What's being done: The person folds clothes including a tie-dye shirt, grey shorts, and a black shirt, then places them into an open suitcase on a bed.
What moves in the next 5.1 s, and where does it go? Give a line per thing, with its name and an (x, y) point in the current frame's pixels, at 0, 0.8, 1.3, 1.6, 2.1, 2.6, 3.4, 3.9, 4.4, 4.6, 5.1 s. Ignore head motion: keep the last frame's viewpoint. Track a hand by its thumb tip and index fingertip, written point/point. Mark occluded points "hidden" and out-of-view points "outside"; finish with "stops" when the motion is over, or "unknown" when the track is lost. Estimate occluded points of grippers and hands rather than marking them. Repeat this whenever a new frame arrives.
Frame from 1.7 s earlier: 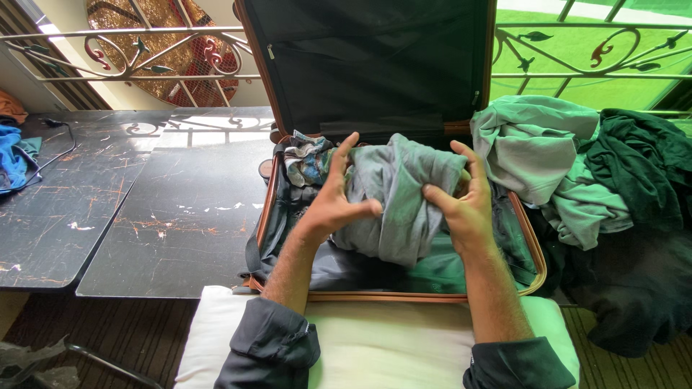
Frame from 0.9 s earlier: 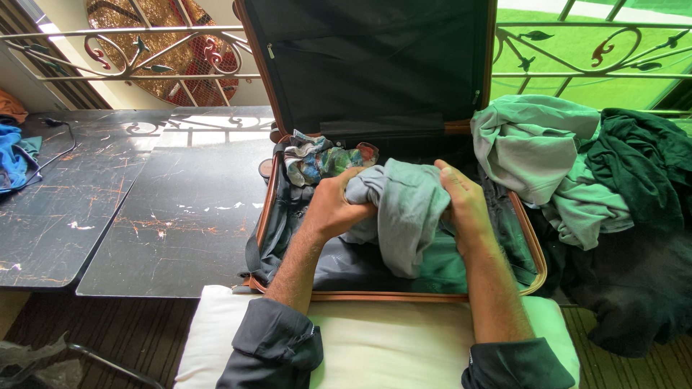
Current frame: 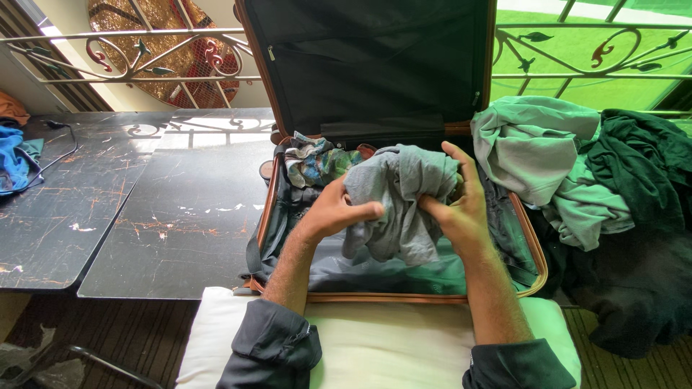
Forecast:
blue-grey garment: (400, 200) (405, 204) (376, 186) (369, 201) (340, 205) (339, 210) (337, 213) (321, 204) stops
light grey drawstring shorts: (530, 145) (530, 145) (530, 145) (530, 145) (530, 145) (530, 145) (530, 145) (530, 145) (530, 145) (543, 131) (546, 138)
left hand: (380, 208)/(373, 175) (380, 225)/(369, 158) (356, 192)/(342, 197) (350, 191)/(317, 205) (328, 187)/(295, 200) (327, 194)/(288, 173) (352, 220)/(343, 178) (445, 200)/(449, 153) (525, 182)/(535, 122) (519, 172)/(502, 107) (510, 155)/(505, 149)
right hand: (416, 200)/(441, 144) (431, 179)/(428, 161) (393, 211)/(398, 175) (387, 207)/(394, 200) (361, 207)/(370, 182) (348, 192)/(366, 210) (355, 204)/(354, 179) (464, 188)/(487, 152) (531, 182)/(567, 143) (542, 180)/(566, 146) (535, 177)/(547, 162)

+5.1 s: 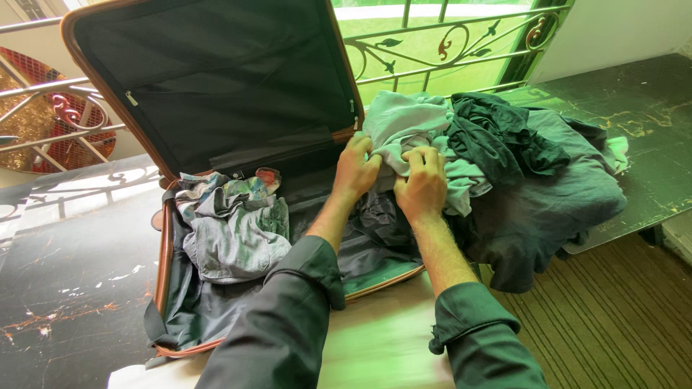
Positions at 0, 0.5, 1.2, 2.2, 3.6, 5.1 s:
light grey drawstring shorts: (404, 132) (351, 163) (281, 184) (259, 199) (287, 213) (297, 180)
left hand: (377, 154)/(372, 150) (309, 182)/(310, 189) (260, 239)/(241, 185) (202, 199)/(220, 188) (240, 206)/(265, 202) (222, 198)/(226, 189)
right hand: (401, 169)/(405, 154) (346, 214)/(355, 143) (262, 192)/(281, 185) (317, 175)/(313, 171) (278, 205)/(275, 192) (305, 204)/(313, 209)

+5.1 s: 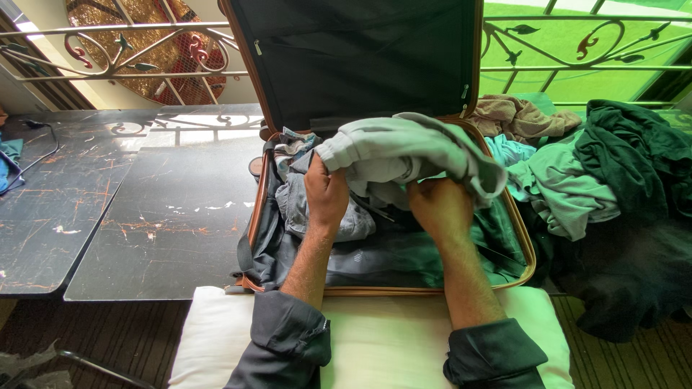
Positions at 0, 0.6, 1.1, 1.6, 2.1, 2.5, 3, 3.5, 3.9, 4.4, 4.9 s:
light grey drawstring shorts: (405, 157) (417, 192) (415, 181) (414, 184) (404, 185) (407, 193) (389, 215) (386, 218) (397, 193) (389, 177) (380, 181)
left hand: (341, 157)/(345, 150) (381, 184)/(382, 161) (358, 191)/(356, 154) (327, 155)/(317, 144) (290, 151)/(288, 142) (288, 164)/(295, 158) (377, 184)/(380, 171) (382, 184)/(371, 178) (356, 171)/(355, 165) (372, 192)/(366, 169) (312, 168)/(330, 149)
right hand: (413, 181)/(417, 189) (395, 182)/(399, 160) (454, 182)/(462, 178) (525, 161)/(524, 156) (519, 168)/(534, 157) (530, 185)/(550, 178) (404, 175)/(406, 148) (383, 207)/(380, 168) (415, 157)/(436, 150) (403, 139)/(430, 148) (400, 182)/(396, 158)

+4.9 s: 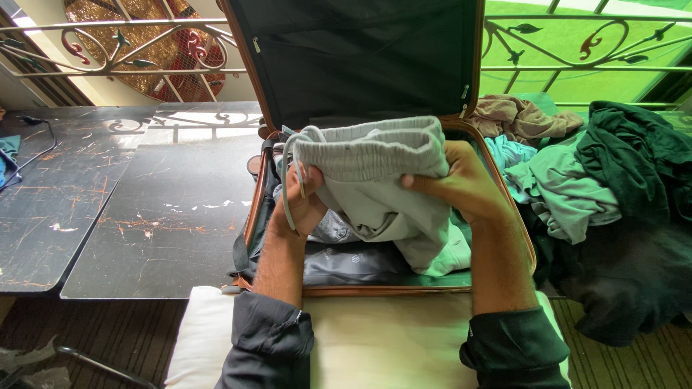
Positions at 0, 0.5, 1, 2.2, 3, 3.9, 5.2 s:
light grey drawstring shorts: (381, 184) (400, 172) (377, 163) (386, 193) (405, 187) (372, 206) (382, 179)
left hand: (313, 171)/(331, 152) (362, 179)/(321, 133) (327, 159)/(298, 112) (342, 181)/(338, 149) (375, 205)/(343, 136) (351, 167)/(326, 152) (355, 166)/(346, 156)
right hand: (402, 185)/(398, 161) (427, 132)/(430, 129) (408, 163)/(478, 92) (395, 189)/(407, 148) (425, 156)/(449, 141) (392, 234)/(386, 156) (422, 197)/(415, 143)

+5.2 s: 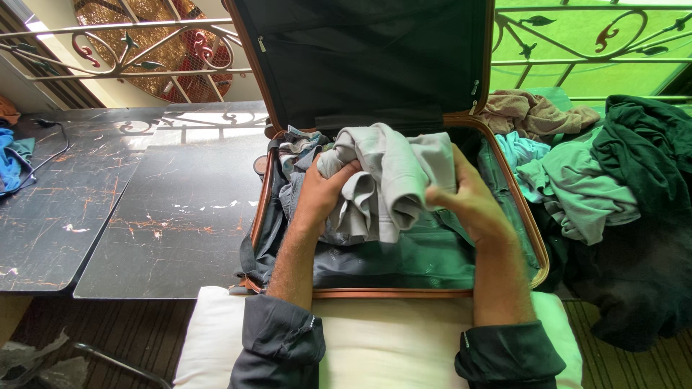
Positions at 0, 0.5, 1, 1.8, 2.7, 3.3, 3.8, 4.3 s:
light grey drawstring shorts: (387, 178) (396, 176) (398, 153) (399, 155) (414, 148) stops
black shirt: (647, 150) (647, 150) (647, 150) (647, 150) (647, 150) (666, 150) (610, 151) (476, 169)
left hand: (360, 165)/(350, 155) (377, 184)/(353, 155) (381, 178)/(379, 144) (394, 190)/(386, 142) (620, 211)/(677, 157) (636, 180)/(656, 118) (559, 125)/(576, 129) (472, 163)/(483, 142)
right hand: (427, 197)/(420, 142) (410, 191)/(446, 143) (406, 178)/(412, 137) (412, 192)/(414, 143) (646, 193)/(676, 166) (690, 172)/outside (618, 189)/(674, 134) (518, 159)/(549, 143)

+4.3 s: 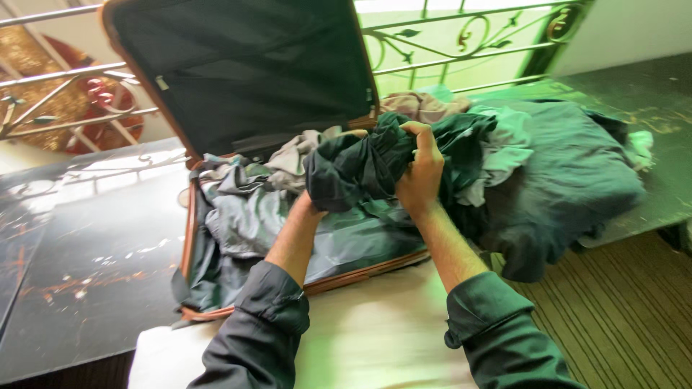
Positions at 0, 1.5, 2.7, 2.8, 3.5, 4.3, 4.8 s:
black shirt: (378, 162) (301, 195) (307, 209) (306, 212) (303, 208) (309, 170) (312, 189)
left hand: (359, 156)/(365, 137) (246, 164)/(249, 158) (291, 183)/(260, 143) (290, 187)/(236, 138) (279, 172)/(275, 172) (207, 171)/(179, 145) (220, 171)/(174, 144)
right hand: (388, 146)/(405, 129) (343, 152)/(338, 144) (305, 185)/(290, 171) (304, 191)/(286, 181) (303, 183)/(308, 166) (382, 165)/(390, 149) (375, 159)/(418, 122)

